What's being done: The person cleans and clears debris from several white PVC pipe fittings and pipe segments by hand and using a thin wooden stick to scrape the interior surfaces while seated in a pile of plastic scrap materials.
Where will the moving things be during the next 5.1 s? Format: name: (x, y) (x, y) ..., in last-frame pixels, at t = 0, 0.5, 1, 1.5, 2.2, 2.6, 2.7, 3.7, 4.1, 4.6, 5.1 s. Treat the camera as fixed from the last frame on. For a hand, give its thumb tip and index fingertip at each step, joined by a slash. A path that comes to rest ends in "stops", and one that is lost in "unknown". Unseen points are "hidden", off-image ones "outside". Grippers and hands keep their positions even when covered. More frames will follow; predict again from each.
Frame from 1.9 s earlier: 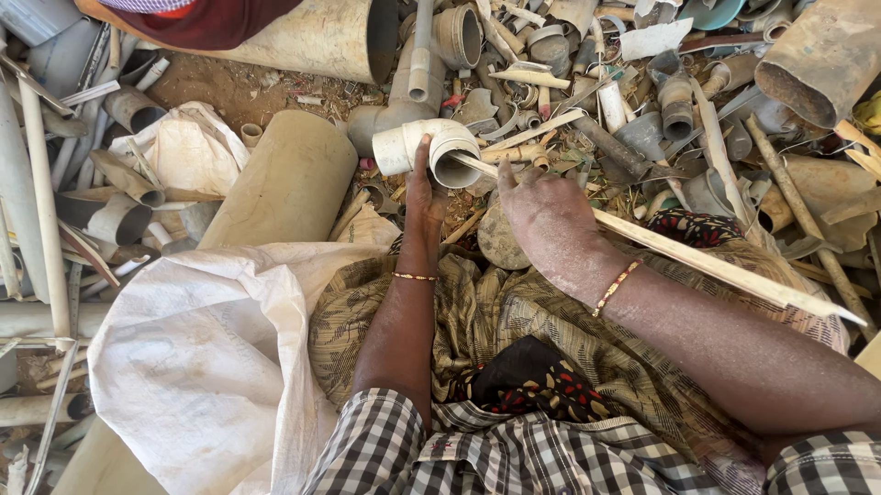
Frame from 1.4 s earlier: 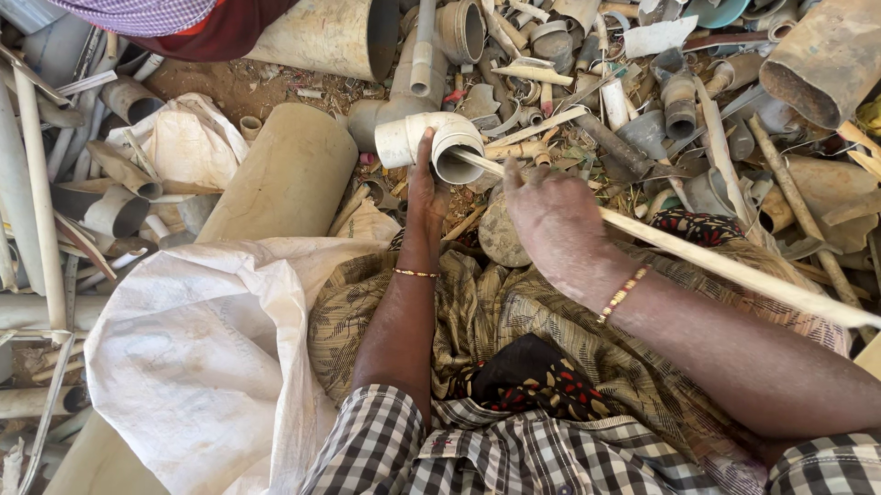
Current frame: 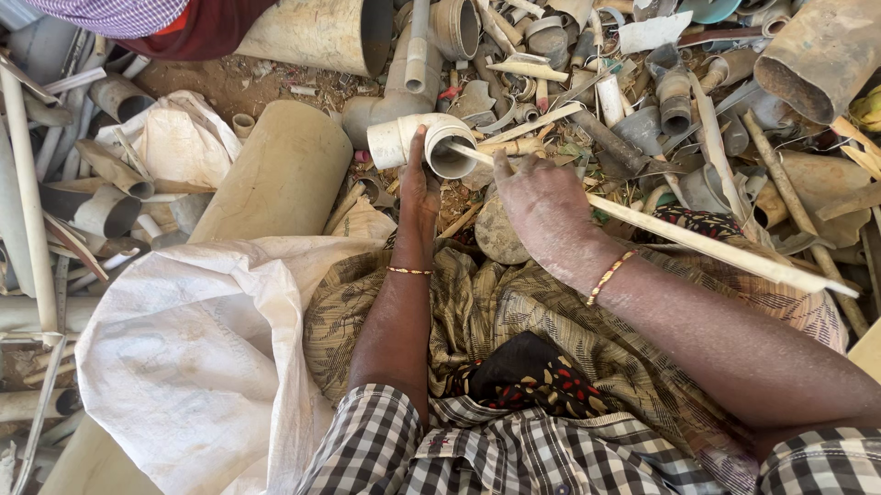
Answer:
long thin cream stick: (652, 224) (662, 225) (641, 234) (664, 226) (669, 233) (666, 225) (668, 225) (661, 223) (667, 225) (667, 227) (666, 210)
left hand: (420, 134)/(424, 132) (422, 134)/(423, 133) (419, 133)/(423, 133) (421, 132)/(426, 133) (419, 133)/(414, 130) (423, 128)/(411, 134) (427, 127)/(411, 126) (424, 121)/(391, 119) stops
right hand: (542, 198)/(507, 148) (547, 201)/(517, 153) (534, 198)/(505, 150) (556, 202)/(526, 155) (562, 206)/(537, 164) (571, 197)/(542, 161) (576, 194)/(541, 158) (569, 203)/(535, 168) (572, 199)/(541, 166) (574, 203)/(543, 174) (581, 191)/(542, 164)

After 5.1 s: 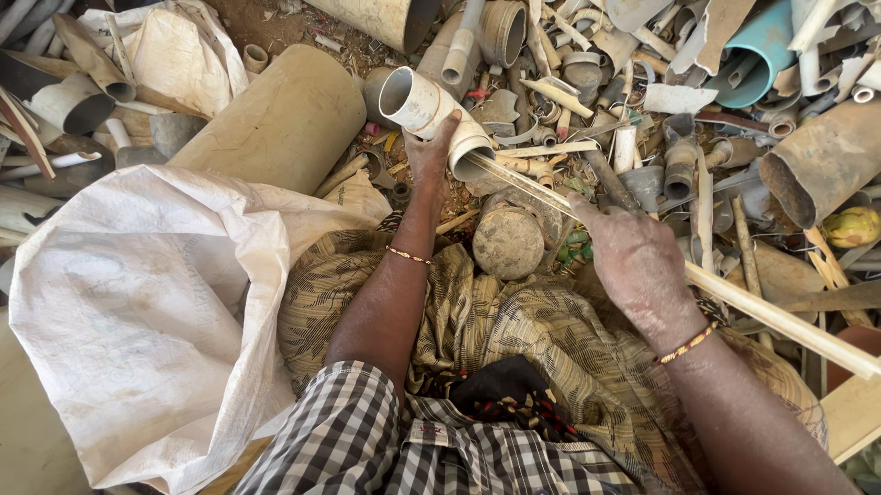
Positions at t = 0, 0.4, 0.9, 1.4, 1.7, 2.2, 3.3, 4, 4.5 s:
white PVC elbow fitting: (439, 120) (439, 116) (434, 116) (435, 115) (441, 114) (431, 113) (432, 116) (402, 136) (378, 169)
long thin cream stick: (688, 272) (690, 285) (675, 283) (666, 294) (670, 297) (671, 283) (682, 310) (681, 277) (735, 229)
left hand: (457, 115)/(423, 103) (454, 113)/(430, 102) (448, 112)/(415, 109) (448, 110)/(427, 110) (456, 110)/(437, 103) (443, 107)/(416, 104) (442, 114)/(427, 124) (409, 121)/(381, 119) (380, 157)/(388, 145)
right hand: (609, 231)/(576, 194) (612, 251)/(582, 204) (618, 240)/(575, 204) (601, 242)/(566, 199) (594, 241)/(568, 199) (617, 237)/(576, 200) (605, 276)/(577, 220) (622, 243)/(563, 207) (738, 250)/(740, 204)

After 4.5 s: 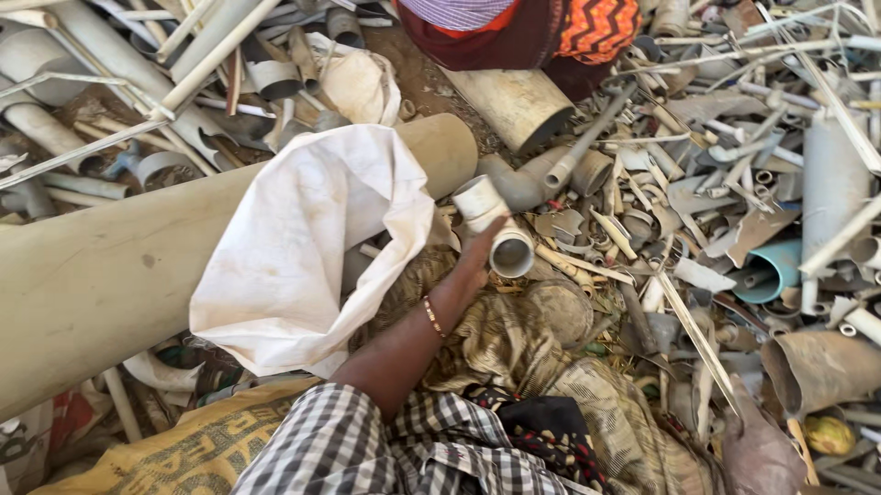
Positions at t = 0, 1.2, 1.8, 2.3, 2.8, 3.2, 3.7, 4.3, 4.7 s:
long thin cream stick: (731, 400) (721, 466) (728, 435) (728, 440) (731, 442) (740, 443) (742, 450) stops
left hand: (504, 217)/(505, 215) (517, 228)/(500, 219) stops
right hand: (730, 418)/(739, 383) (688, 421)/(693, 400) (705, 424)/(719, 411) (707, 426)/(719, 410) (708, 426)/(722, 411) (708, 420)/(727, 414) (710, 418)/(721, 404) stops

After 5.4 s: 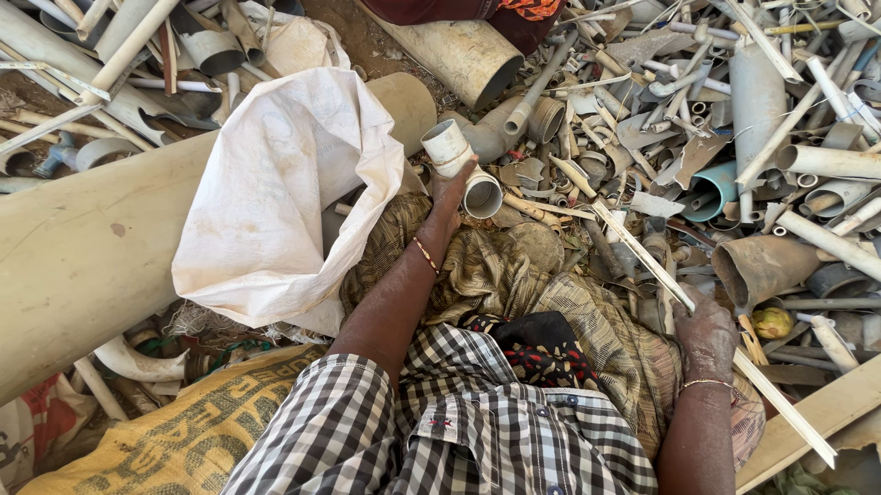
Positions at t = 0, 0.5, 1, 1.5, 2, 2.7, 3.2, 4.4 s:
white PVC elbow fitting: (463, 166) (462, 167) (462, 166) (461, 165) (461, 166) (463, 165) (461, 164) (515, 132)
long thin cream stick: (710, 327) (711, 331) (712, 327) (714, 331) (712, 331) (712, 332) (706, 333) (691, 235)
left hand: (476, 160)/(448, 160) (476, 161)/(450, 158) (475, 159)/(462, 152) (473, 158)/(451, 157) (473, 158)/(453, 156) (475, 159)/(463, 155) (474, 158)/(461, 152) (524, 131)/(499, 127)
right hand: (674, 303)/(682, 286) (672, 305)/(681, 288) (672, 301)/(691, 296) (669, 301)/(678, 287) (671, 303)/(679, 286) (670, 303)/(679, 287) (665, 305)/(676, 290) (638, 223)/(634, 197)

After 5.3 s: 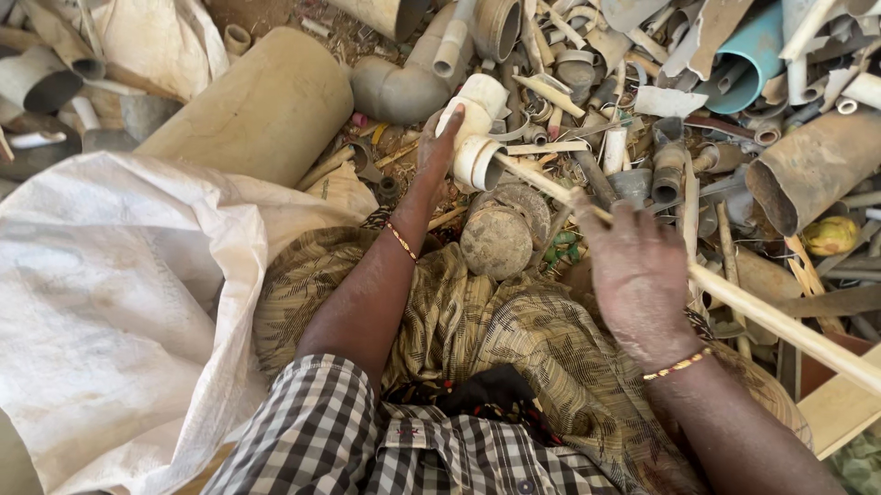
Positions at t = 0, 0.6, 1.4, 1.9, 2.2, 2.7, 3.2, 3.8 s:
white PVC elbow fitting: (472, 129) (483, 143) (478, 147) (479, 154) (477, 156) (474, 151) (465, 110) (466, 104)
long thin cream stick: (702, 276) (698, 295) (691, 299) (691, 296) (690, 296) (686, 299) (647, 286) (650, 281)
left hand: (460, 110)/(445, 112) (473, 121)/(471, 127) (466, 123)/(468, 130) (469, 131)/(468, 141) (468, 132)/(469, 141) (461, 131)/(461, 139) (457, 95)/(451, 98) (469, 102)/(436, 109)
right hand: (608, 229)/(582, 190) (606, 256)/(577, 212) (608, 267)/(579, 215) (598, 269)/(572, 217) (602, 269)/(575, 215) (596, 267)/(567, 218) (585, 245)/(559, 205) (580, 238)/(559, 197)

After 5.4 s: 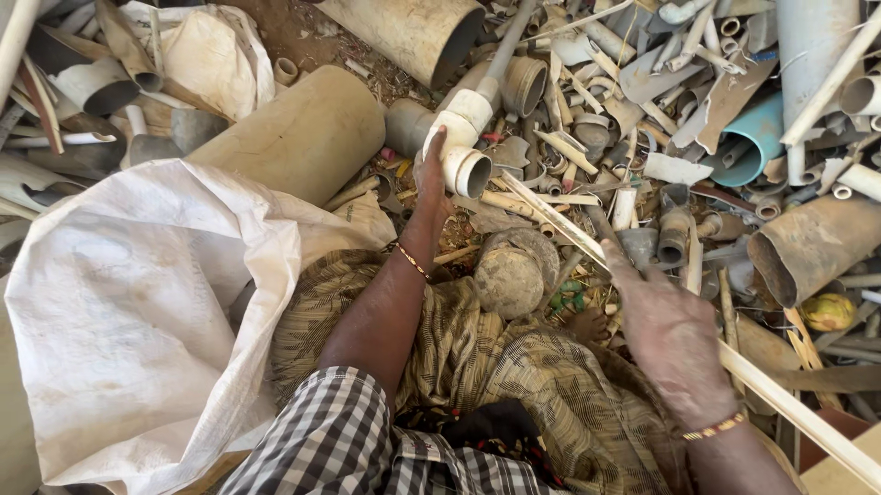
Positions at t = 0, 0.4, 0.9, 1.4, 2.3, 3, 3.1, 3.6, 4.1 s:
white PVC elbow fitting: (457, 140) (490, 149) (489, 150) (475, 140) (456, 143) (457, 140) (458, 137) (453, 135) (474, 132)
long thin cream stick: (709, 341) (687, 335) (675, 347) (684, 333) (688, 310) (701, 306) (698, 309) (663, 293) (671, 294)
left hand: (442, 129)/(447, 138) (469, 139)/(464, 144) (464, 136)/(462, 140) (461, 134)/(448, 141) (466, 138)/(423, 145) (453, 134)/(430, 144) (457, 135)/(428, 141) (468, 135)/(443, 137) (488, 139)/(468, 130)
right hand: (640, 280)/(638, 237) (613, 285)/(591, 238) (597, 289)/(579, 250) (601, 286)/(596, 256) (608, 259)/(602, 224) (629, 268)/(611, 222) (625, 272)/(608, 224) (622, 265)/(614, 223) (630, 257)/(621, 211)

